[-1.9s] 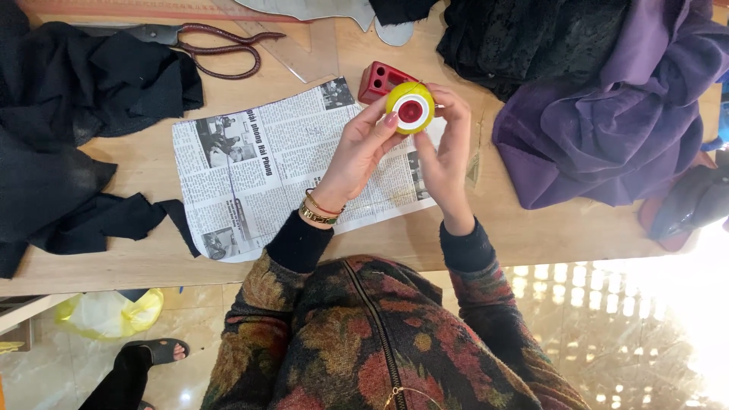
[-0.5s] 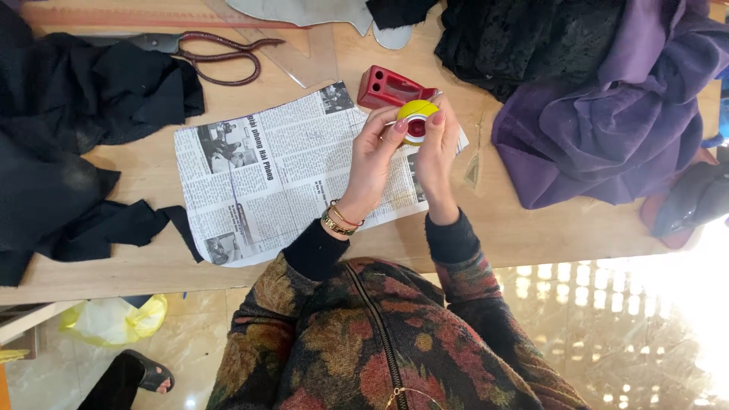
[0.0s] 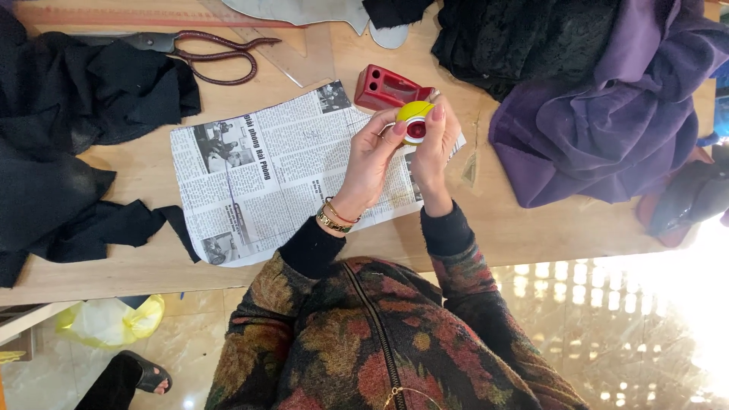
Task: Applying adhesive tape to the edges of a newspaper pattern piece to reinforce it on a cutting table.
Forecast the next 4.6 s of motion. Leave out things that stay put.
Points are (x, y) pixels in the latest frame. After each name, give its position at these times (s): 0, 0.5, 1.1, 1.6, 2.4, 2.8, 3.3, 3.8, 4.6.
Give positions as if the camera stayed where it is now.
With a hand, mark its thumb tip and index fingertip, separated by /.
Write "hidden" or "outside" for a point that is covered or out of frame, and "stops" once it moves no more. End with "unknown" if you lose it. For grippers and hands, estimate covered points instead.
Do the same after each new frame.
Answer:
yellow tape roll: (417, 122) (396, 106) (396, 102) (396, 102) (410, 126) stops
left hand: (402, 125)/(409, 108) (378, 108)/(388, 93) (380, 110)/(397, 110) (395, 120)/(386, 94) (381, 120)/(391, 90) (399, 132)/(398, 105) (397, 130)/(394, 105) (397, 125)/(394, 100) (393, 132)/(391, 104)
right hand: (439, 108)/(411, 119) (474, 111)/(413, 87) (406, 119)/(424, 82) (401, 121)/(419, 84) (416, 125)/(423, 121) (443, 119)/(434, 89) (413, 124)/(421, 99) (421, 119)/(419, 95) (395, 122)/(411, 97)

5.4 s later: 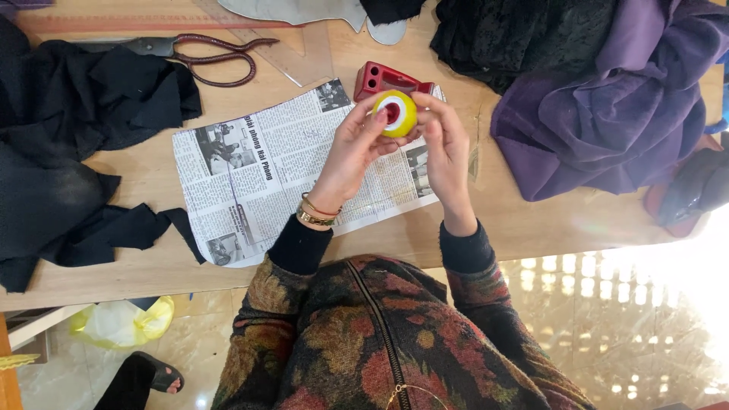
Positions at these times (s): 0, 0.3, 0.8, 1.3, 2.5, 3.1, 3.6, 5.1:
yellow tape roll: (394, 114) (390, 111) (398, 116) (405, 124) (411, 133) (367, 107) (370, 115) (360, 128)
left hand: (381, 113)/(388, 91) (372, 109)/(390, 105) (388, 118)/(396, 93) (396, 122)/(408, 88) (403, 143)/(407, 117) (352, 106)/(368, 87) (355, 114)/(372, 92) (347, 115)/(366, 117)
right hand: (429, 115)/(419, 91) (408, 125)/(418, 90) (399, 137)/(415, 107) (405, 146)/(426, 107) (422, 142)/(426, 122) (376, 129)/(383, 80) (377, 128)/(377, 88) (377, 132)/(374, 125)

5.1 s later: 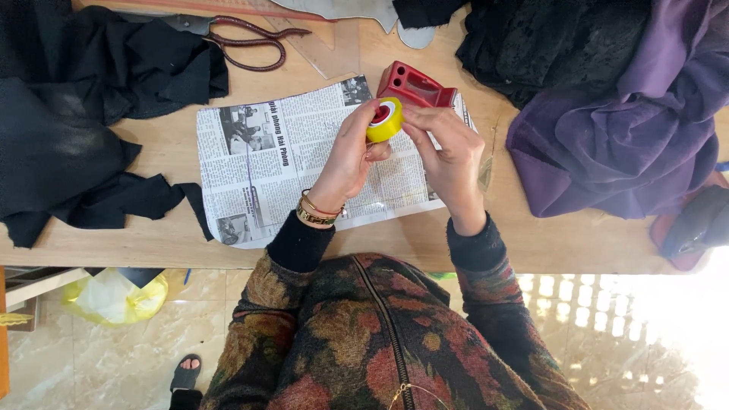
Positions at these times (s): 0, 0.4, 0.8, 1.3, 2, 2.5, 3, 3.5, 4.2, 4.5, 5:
yellow tape roll: (384, 120) (392, 107) (386, 109) (391, 114) (389, 113) (401, 115) stops
left hand: (372, 106)/(390, 112) (378, 104)/(394, 81) (374, 101)/(391, 84) (373, 104)/(390, 80) (377, 104)/(394, 82) (382, 109)/(400, 86) (406, 128)/(393, 104) (411, 131)/(401, 122) (407, 125)/(395, 117) (412, 126)/(401, 111) (406, 124)/(410, 107)
right hand: (402, 124)/(400, 116) (399, 124)/(409, 80) (394, 125)/(399, 86) (408, 123)/(409, 93) (404, 128)/(406, 96) (427, 121)/(417, 96) (413, 122)/(417, 89) (431, 104)/(428, 108) (443, 118)/(439, 83) (434, 116)/(428, 108) (455, 113)/(432, 93)

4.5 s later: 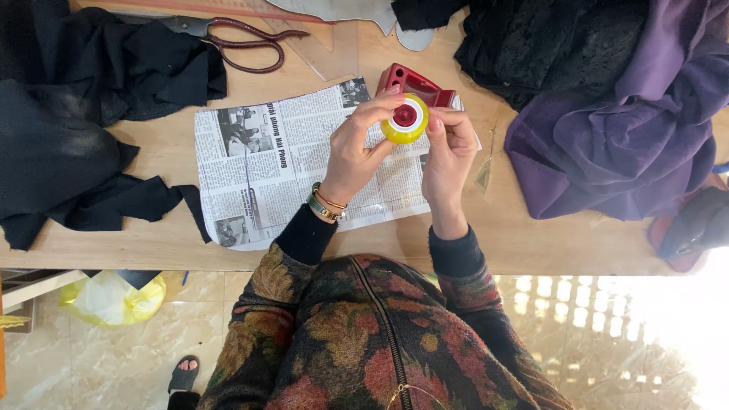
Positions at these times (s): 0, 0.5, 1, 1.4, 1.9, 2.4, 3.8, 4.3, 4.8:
yellow tape roll: (404, 118) (404, 116) (405, 116) (395, 108) (398, 112) (411, 139) (437, 116) (434, 122) (429, 89)
left hand: (411, 129)/(400, 114) (405, 126)/(409, 110) (405, 127)/(410, 112) (395, 117)/(397, 98) (402, 121)/(398, 100) (412, 147)/(415, 128) (434, 100)/(430, 116) (433, 127)/(428, 124) (425, 95)/(424, 82)
right hand: (433, 118)/(427, 111) (454, 116)/(431, 95) (432, 113)/(426, 113) (422, 120)/(414, 121) (459, 117)/(421, 96) (451, 128)/(446, 132) (465, 101)/(466, 91) (470, 110)/(464, 103) (460, 78)/(456, 82)

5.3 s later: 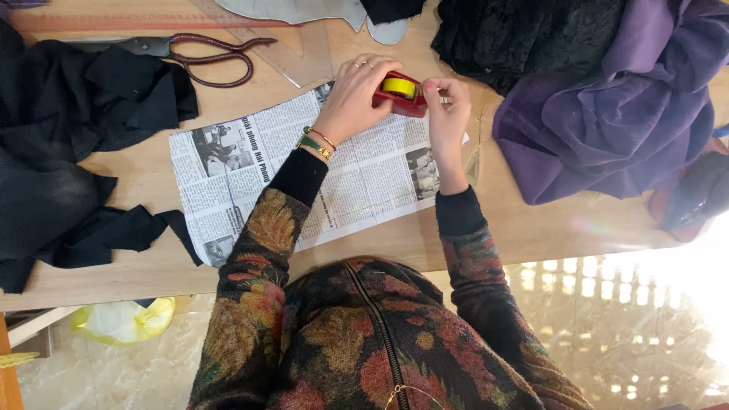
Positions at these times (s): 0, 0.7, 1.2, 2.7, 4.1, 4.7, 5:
red tape dispenser: (395, 96) (396, 97) (397, 96) (425, 101) hidden (380, 95) hidden
newspaper pattern piece: (285, 169) (285, 169) (285, 169) (361, 178) (290, 169) (296, 167) (296, 167)
left hand: (390, 99)/(401, 69) (391, 108)/(392, 61) (390, 109)/(391, 61) (390, 103)/(400, 64) (245, 222)/(245, 213) (272, 267)/(266, 249) (267, 262)/(263, 247)
right hand: (430, 82)/(425, 85) (458, 91)/(453, 96) (456, 94)/(454, 97) (408, 187)/(432, 161) (401, 196)/(414, 179) (300, 217)/(294, 195) (302, 217)/(296, 203)

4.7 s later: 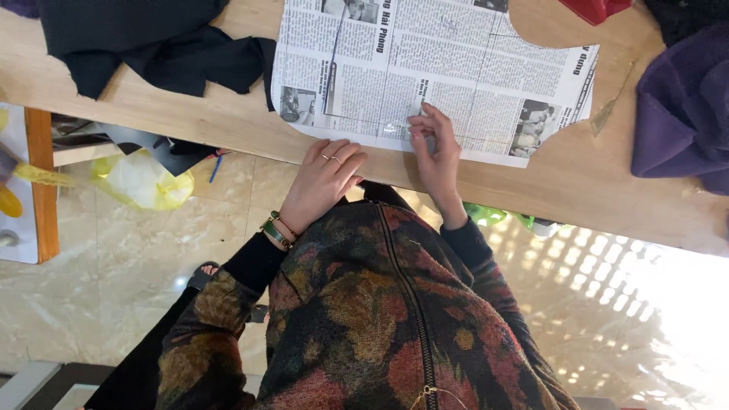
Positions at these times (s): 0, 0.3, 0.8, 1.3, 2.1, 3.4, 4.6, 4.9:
left hand: (365, 176)/(367, 155) (367, 169)/(368, 151) (367, 167)/(364, 133) (363, 165)/(362, 136) (358, 163)/(359, 129) (358, 167)/(350, 131) (356, 166)/(357, 131) (361, 167)/(360, 132)
right hand: (415, 131)/(424, 104) (416, 131)/(418, 113) (412, 130)/(421, 106) (422, 130)/(432, 106) (420, 127)/(425, 106) (386, 130)/(375, 124) (405, 130)/(420, 106) (355, 156)/(357, 124)

